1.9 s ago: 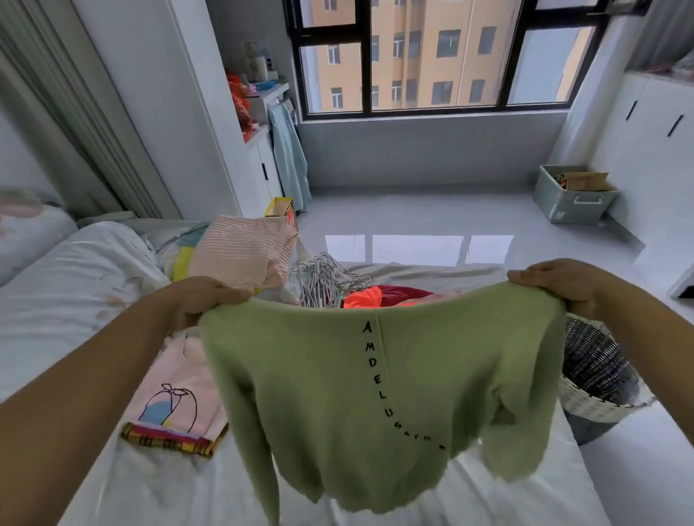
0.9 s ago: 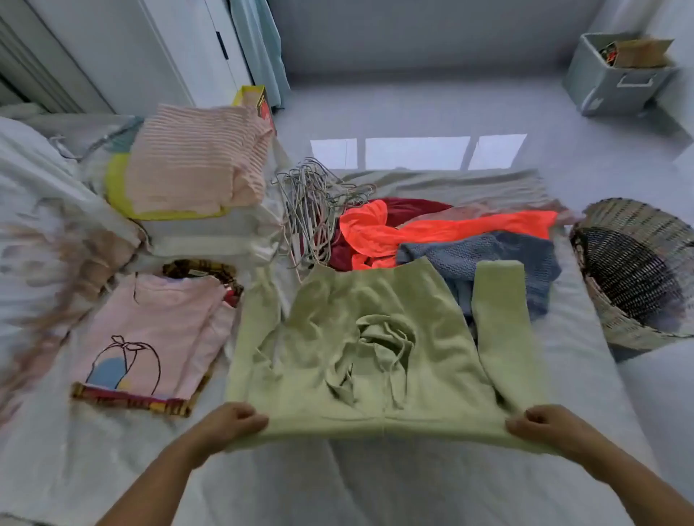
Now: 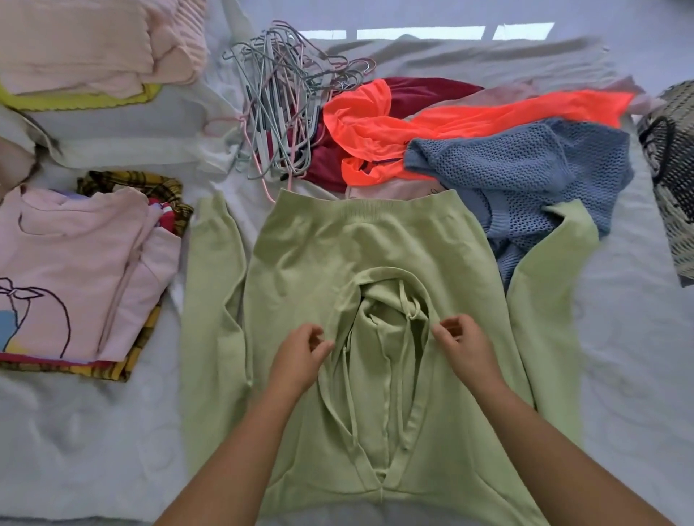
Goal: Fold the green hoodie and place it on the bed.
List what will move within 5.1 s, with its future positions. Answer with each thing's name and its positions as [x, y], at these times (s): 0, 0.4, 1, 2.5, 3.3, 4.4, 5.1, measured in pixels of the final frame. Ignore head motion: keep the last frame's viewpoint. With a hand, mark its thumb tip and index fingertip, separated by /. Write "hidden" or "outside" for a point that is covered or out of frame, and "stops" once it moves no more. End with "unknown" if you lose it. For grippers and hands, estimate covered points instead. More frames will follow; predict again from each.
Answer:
light green hoodie: [377, 342] [381, 338] [378, 347] [372, 340] [376, 336] [383, 336] [340, 329]
left hand: [333, 340]/[324, 334] [319, 322]/[313, 322] [275, 388]/[272, 378] [357, 369]/[354, 329] [368, 365]/[360, 328] [187, 357]/[181, 360] [262, 307]/[263, 260]
right hand: [429, 322]/[436, 326] [427, 330]/[437, 322] [457, 391]/[464, 379] [408, 368]/[417, 330] [392, 358]/[404, 324] [386, 379]/[395, 349] [306, 281]/[296, 280]

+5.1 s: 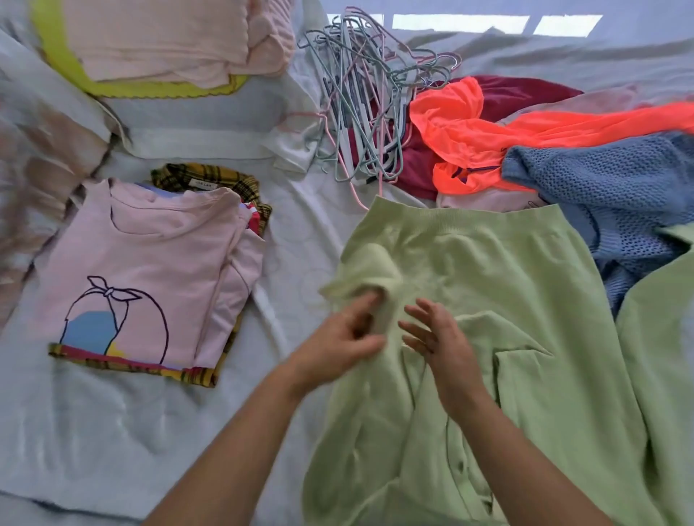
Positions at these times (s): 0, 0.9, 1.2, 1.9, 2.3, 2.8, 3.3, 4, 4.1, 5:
light green hoodie: [483, 363] [486, 367] [508, 368] [561, 399] [601, 445] [551, 404] [529, 376] [510, 373] [510, 371] [567, 401]
left hand: [389, 333]/[390, 282] [346, 314]/[341, 303] [389, 310]/[384, 284] [410, 507]/[402, 440] outside [423, 524]/[428, 517] [422, 513]/[411, 485] [457, 464]/[435, 413] [458, 462]/[435, 412] outside
right hand: [433, 305]/[410, 300] [481, 387]/[494, 394] [580, 366]/[572, 360] outside outside [537, 210]/[537, 210] [461, 420]/[455, 378] [618, 407]/[636, 388] [626, 411]/[635, 405] outside/[678, 416]

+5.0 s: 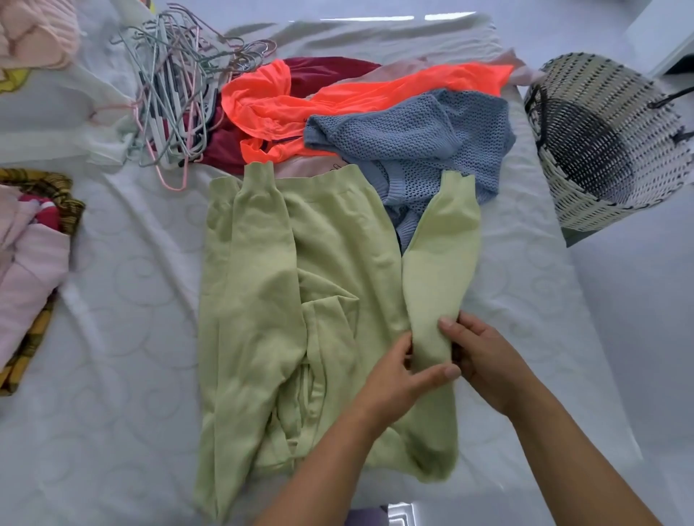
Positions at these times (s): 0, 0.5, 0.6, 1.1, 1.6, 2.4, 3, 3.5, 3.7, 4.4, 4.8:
light green hoodie: [325, 325] [306, 327] [299, 329] [284, 329] [273, 318] [275, 321] [283, 319] [285, 319] [286, 318] [282, 350] [270, 311]
left hand: [461, 370]/[442, 334] [381, 373]/[381, 332] [349, 375]/[341, 331] [276, 384]/[236, 363] [261, 388]/[234, 350] [290, 388]/[270, 381] [279, 282]/[255, 266] [270, 289]/[261, 294] [269, 301]/[253, 293] [217, 438]/[220, 440] [184, 360]/[196, 353]
right hand: [437, 320]/[420, 321] [420, 257]/[392, 265] [372, 236]/[370, 238] [325, 265]/[322, 260] [301, 184]/[301, 180] [333, 229]/[339, 230] [299, 381]/[314, 386] [336, 401]/[340, 407] [332, 403]/[342, 410] [321, 457]/[339, 443] [348, 329]/[356, 330]

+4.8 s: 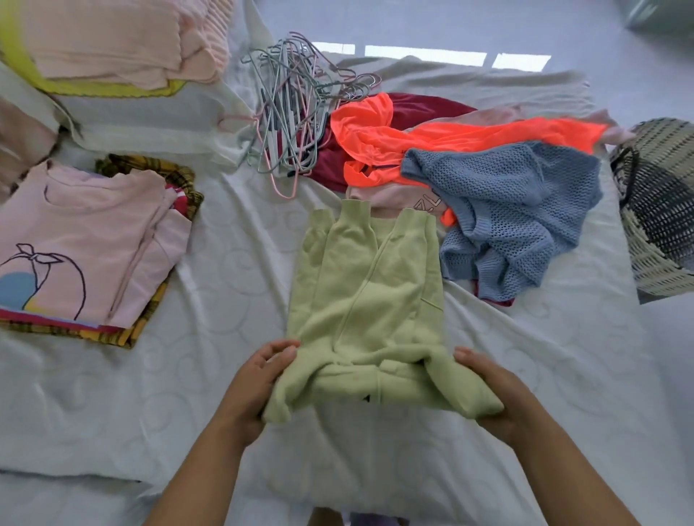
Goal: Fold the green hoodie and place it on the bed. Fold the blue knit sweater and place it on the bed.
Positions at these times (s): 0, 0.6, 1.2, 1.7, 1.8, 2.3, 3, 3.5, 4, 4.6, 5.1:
light green hoodie: [371, 320] [370, 265] [365, 255] [371, 269] [371, 268] [359, 334] [47, 201] [69, 233] [79, 244] stops
blue knit sweater: [510, 206] [510, 206] [510, 206] [510, 206] [510, 206] [510, 206] [510, 206] [510, 206] [510, 206] [504, 203] [487, 197]
left hand: [297, 348]/[304, 344] [318, 222]/[324, 240] [352, 251]/[343, 232] [318, 273]/[301, 274] [322, 269]/[310, 274] [294, 319]/[288, 318] outside outside [35, 215]/[29, 211] [164, 229]/[166, 231] [295, 296]/[298, 297]
right hand: [444, 350]/[440, 351] [427, 233]/[419, 246] [384, 251]/[403, 228] [423, 275]/[440, 286] [422, 273]/[435, 286] [406, 325]/[406, 343] [112, 197]/[128, 188] [94, 220]/[118, 221] [106, 242]/[124, 235] [404, 206]/[408, 202] [389, 179]/[393, 175]

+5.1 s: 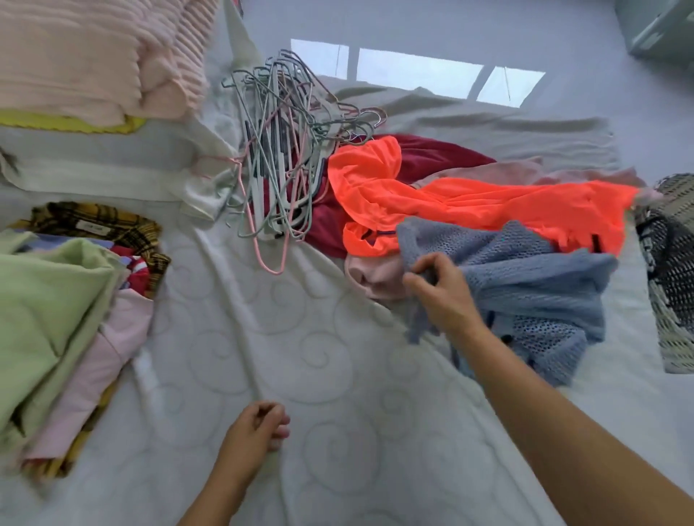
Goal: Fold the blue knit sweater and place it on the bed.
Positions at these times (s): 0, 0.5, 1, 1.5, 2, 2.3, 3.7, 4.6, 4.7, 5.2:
blue knit sweater: [520, 295] [404, 386] [332, 522] hidden hidden hidden hidden [380, 463] [378, 458] [389, 485]
left hand: [280, 408]/[284, 410] [280, 418]/[284, 399] outside unknown
right hand: [405, 277]/[411, 272] [246, 516]/[244, 488] [387, 362]/[353, 324] unknown

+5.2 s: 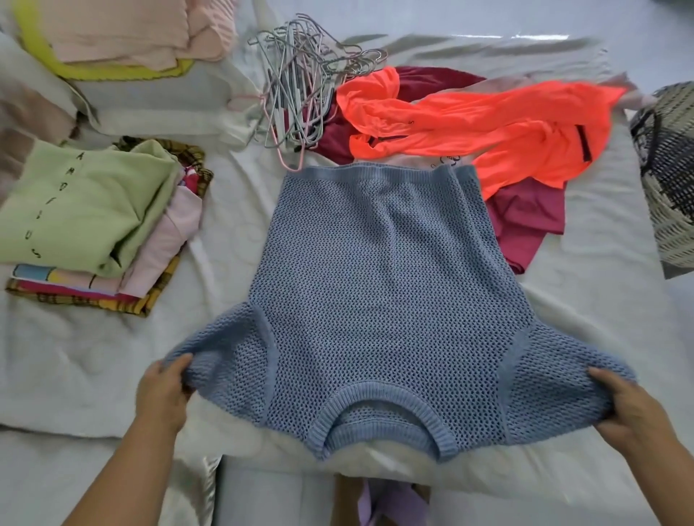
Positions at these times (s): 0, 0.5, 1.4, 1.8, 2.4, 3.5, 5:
blue knit sweater: [388, 314] [385, 310] [392, 312] [384, 305] [384, 315] [379, 318] [385, 261]
left hand: [193, 354]/[194, 351] [360, 402]/[363, 385] [357, 332]/[352, 328] [381, 348]/[369, 338] [314, 370]/[310, 371] [353, 349]/[376, 361] [317, 233]/[320, 250]
right hand: [582, 370]/[585, 361] [450, 383]/[448, 369] [457, 242]/[456, 248] [391, 224]/[408, 199] [461, 375]/[472, 379] [380, 393]/[369, 384] [471, 238]/[463, 241]

